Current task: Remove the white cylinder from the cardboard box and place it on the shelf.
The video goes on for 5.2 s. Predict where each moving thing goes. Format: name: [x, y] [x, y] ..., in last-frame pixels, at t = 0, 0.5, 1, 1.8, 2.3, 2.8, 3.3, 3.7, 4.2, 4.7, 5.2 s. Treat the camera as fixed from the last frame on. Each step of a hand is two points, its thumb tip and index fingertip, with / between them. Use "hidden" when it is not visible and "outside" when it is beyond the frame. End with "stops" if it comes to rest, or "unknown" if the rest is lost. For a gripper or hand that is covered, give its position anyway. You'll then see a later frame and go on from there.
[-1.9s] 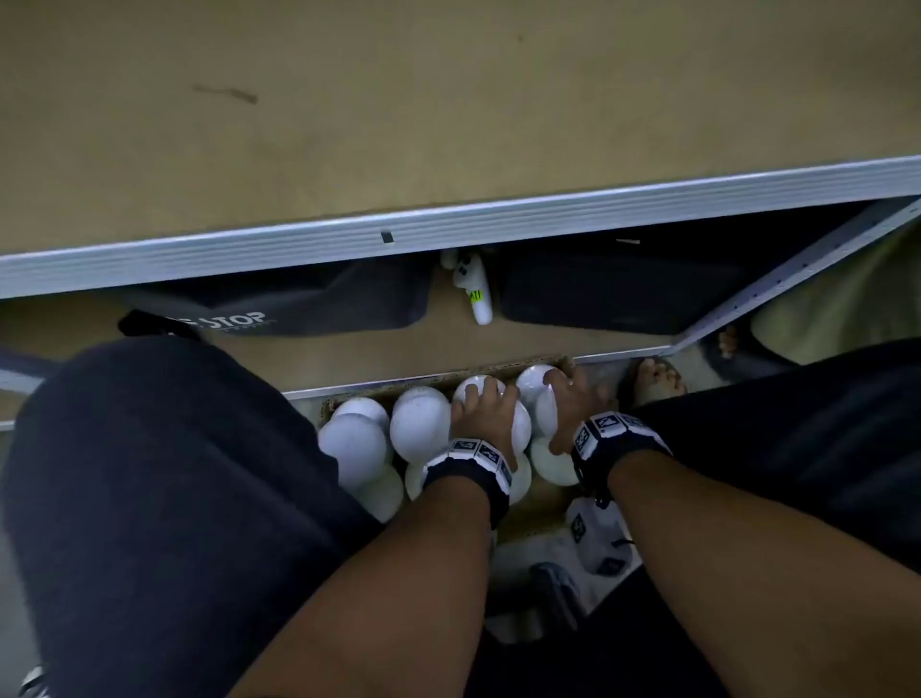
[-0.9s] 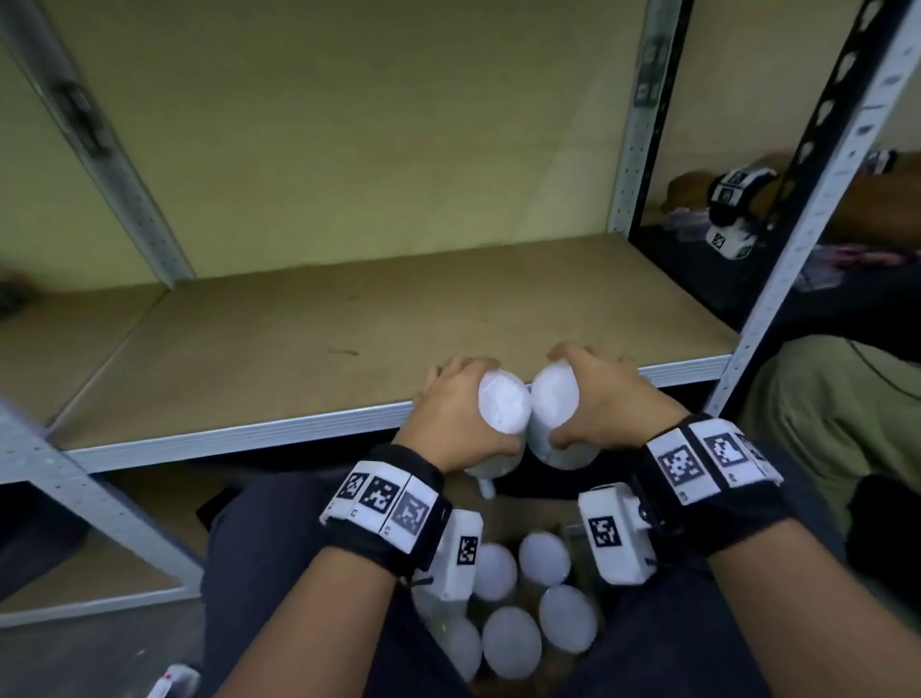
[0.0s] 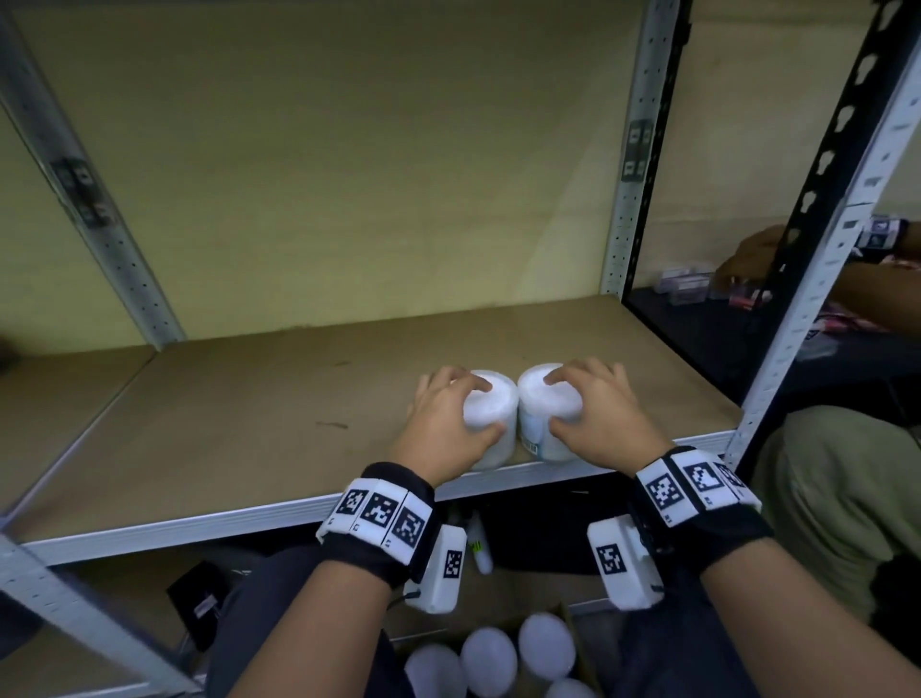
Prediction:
white cylinder: [489, 417] [490, 405] [492, 355] [489, 301] stops
white cylinder: [545, 410] [549, 401] [539, 350] [532, 298] stops
white cylinder: [373, 694] [373, 694] [373, 694] [373, 694] [373, 694] [373, 694] [373, 694] outside outside [383, 599] [370, 498]
white cylinder: [435, 674] [435, 674] [435, 674] [435, 674] [435, 674] [435, 674] [435, 674] [420, 687] [418, 691] [429, 601] [437, 507]
left hand: [503, 421]/[491, 387] [489, 399]/[489, 395] [488, 344]/[491, 343] [483, 291]/[489, 290] [476, 331]/[472, 306] [452, 453]/[450, 427] [391, 612]/[393, 586] outside/[378, 656] outside/[378, 664] [393, 642]/[382, 568] [390, 527]/[369, 457]
right hand: [554, 420]/[546, 381] [561, 404]/[548, 381] [545, 345]/[541, 331] [543, 308]/[530, 281] [533, 325]/[529, 304] [509, 451]/[504, 426] [436, 599]/[437, 582] outside/[408, 647] outside/[408, 661] [425, 656]/[420, 580] [417, 543]/[415, 469]

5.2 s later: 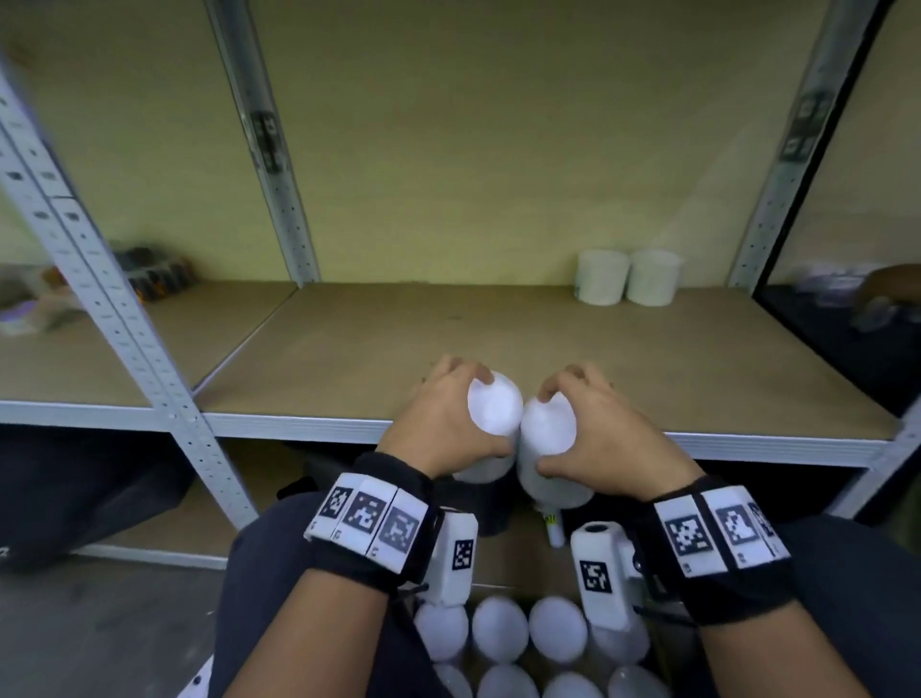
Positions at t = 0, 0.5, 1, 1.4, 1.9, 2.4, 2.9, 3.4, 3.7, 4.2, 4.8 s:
white cylinder: [491, 422] [496, 378] [499, 377] [507, 356] [511, 307] [512, 279] [505, 277] stops
white cylinder: [551, 443] [558, 378] [565, 379] [561, 354] [555, 303] [551, 277] stops
left hand: [511, 446]/[494, 385] [516, 387]/[505, 349] [490, 369]/[498, 363] [494, 345]/[507, 344] [502, 293]/[510, 295] [505, 263]/[513, 262] [517, 281]/[514, 260] [538, 371]/[543, 353] [558, 466]/[561, 456] [600, 593]/[591, 576] outside/[625, 643]
right hand: [534, 466]/[536, 403] [543, 383]/[549, 352] [584, 376]/[570, 374] [583, 348]/[570, 350] [573, 292]/[564, 299] [564, 270]/[553, 265] [567, 288]/[567, 270] [593, 365]/[588, 356] [609, 455]/[614, 461] [634, 592]/[638, 582] outside/[620, 655]

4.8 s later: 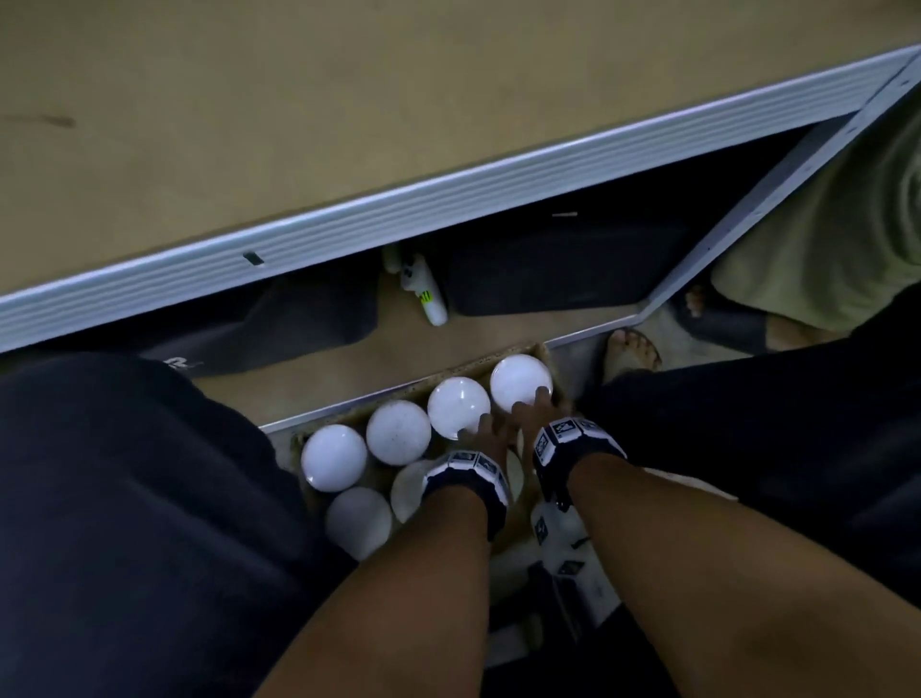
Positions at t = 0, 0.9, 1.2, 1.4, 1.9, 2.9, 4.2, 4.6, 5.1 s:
white cylinder: [504, 476] [496, 451] [480, 419] [464, 377] [189, 209] outside outside outside outside
white cylinder: [544, 452] [532, 433] [531, 397] [543, 354] [418, 134] [50, 81] outside outside outside
left hand: [518, 498]/[522, 406] [500, 488]/[495, 401] [494, 463]/[466, 375] [489, 430]/[453, 329] [257, 286]/outside outside outside outside outside
right hand: [534, 459]/[519, 415] [531, 439]/[521, 390] [546, 419]/[519, 356] [553, 402]/[523, 310] [413, 252]/outside outside outside outside outside

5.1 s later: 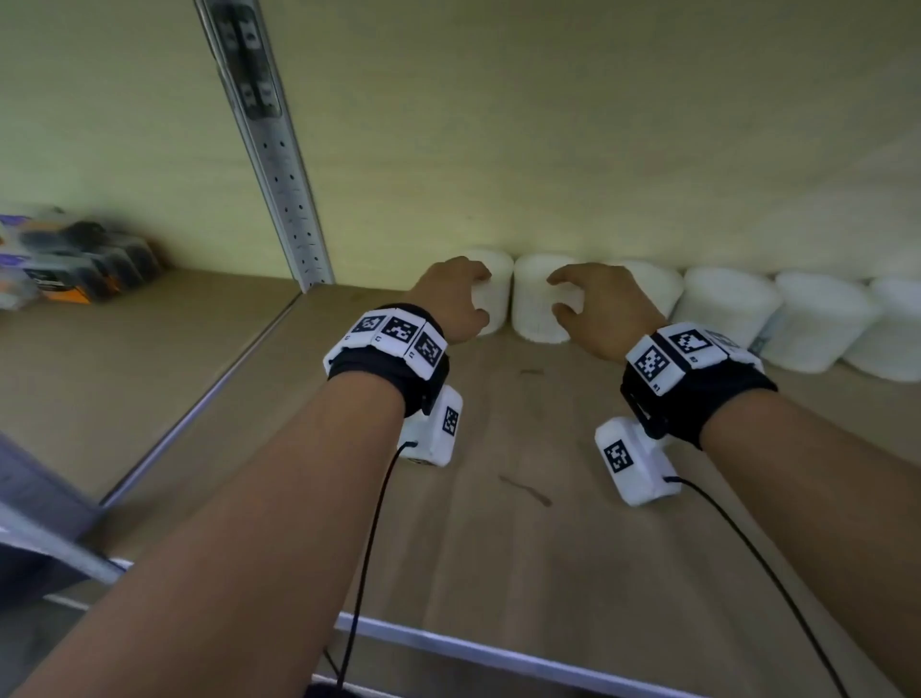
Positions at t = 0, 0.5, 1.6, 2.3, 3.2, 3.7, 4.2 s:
left hand: [480, 310]/[482, 267] [557, 401]/[547, 351] outside outside outside outside outside/[765, 616]
right hand: [559, 300]/[552, 276] [659, 415]/[637, 380] outside outside outside outside outside

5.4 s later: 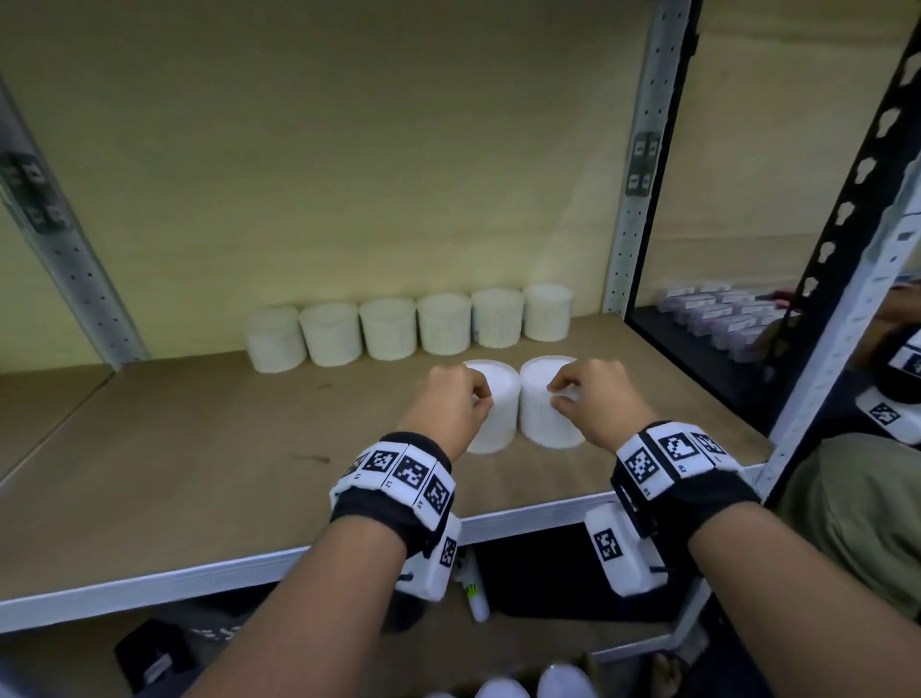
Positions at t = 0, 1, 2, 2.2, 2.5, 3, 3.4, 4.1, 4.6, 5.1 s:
white cylinder: [489, 404] [521, 340] stops
white cylinder: [550, 400] [565, 336] [573, 336] stops
white cylinder: [502, 689] [502, 689] [502, 689] [502, 689] [502, 689] outside outside outside [488, 643] [439, 560]
white cylinder: [564, 682] [564, 682] [564, 682] [564, 682] [564, 682] [560, 697] outside [562, 691] [564, 647] [525, 549]
left hand: [486, 394]/[489, 398] [518, 328]/[516, 332] [528, 564]/[527, 536] [521, 639]/[514, 599] outside/[494, 651] outside/[512, 679] outside/[520, 684] outside/[515, 670] outside/[489, 594] [456, 611]/[443, 495]
right hand: [557, 394]/[550, 386] [571, 326]/[567, 325] [592, 545]/[590, 534] [575, 615]/[578, 593] [550, 687]/[548, 648] outside/[562, 663] outside/[543, 671] outside/[556, 658] [562, 697]/[542, 590] [520, 601]/[518, 506]

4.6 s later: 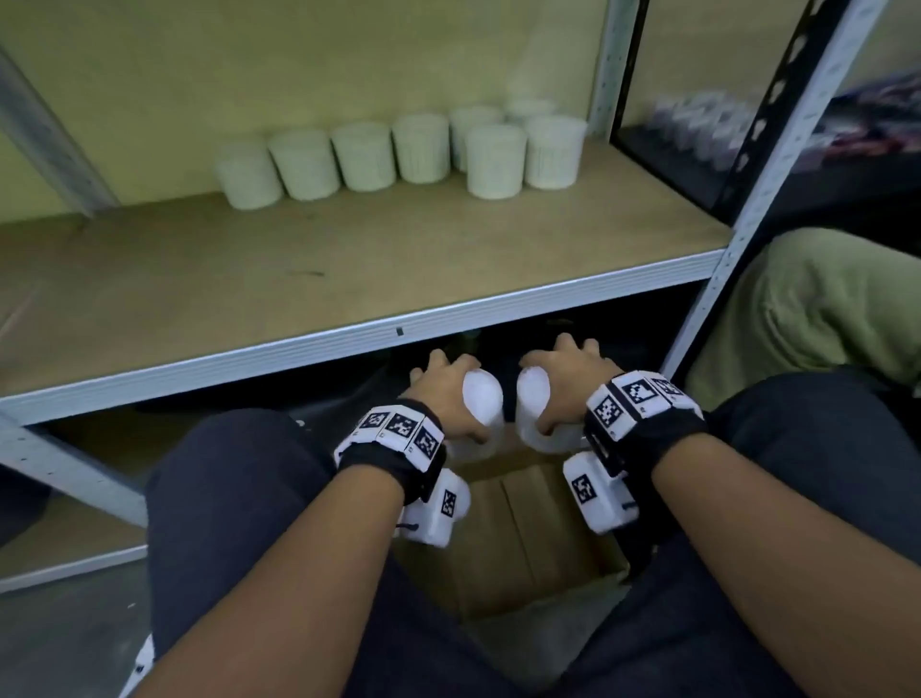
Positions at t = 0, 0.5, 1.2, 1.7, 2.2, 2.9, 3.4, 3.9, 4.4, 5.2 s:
white cylinder: [479, 409] [428, 318] [383, 263] [377, 259] [379, 229] [379, 171] [379, 164] [368, 177] [368, 177] hidden
white cylinder: [541, 406] [503, 300] [450, 249] [449, 245] [444, 219] [429, 164] [426, 160] [432, 168] [432, 168] hidden
left hand: [486, 438]/[478, 370] [448, 339]/[431, 259] [398, 273]/[378, 234] [381, 263]/[374, 240] [362, 225]/[373, 222] [362, 163]/[369, 164] [377, 173]/[369, 151] [371, 283]/[363, 257] [395, 456]/[386, 434] [408, 512]/[405, 484]
right hand: [538, 428]/[523, 364] [500, 327]/[498, 260] [448, 270]/[444, 226] [470, 248]/[460, 233] [464, 211]/[456, 214] [440, 153]/[434, 156] [438, 167]/[430, 143] [428, 263]/[421, 241] [426, 419]/[420, 407] [431, 518]/[425, 486]

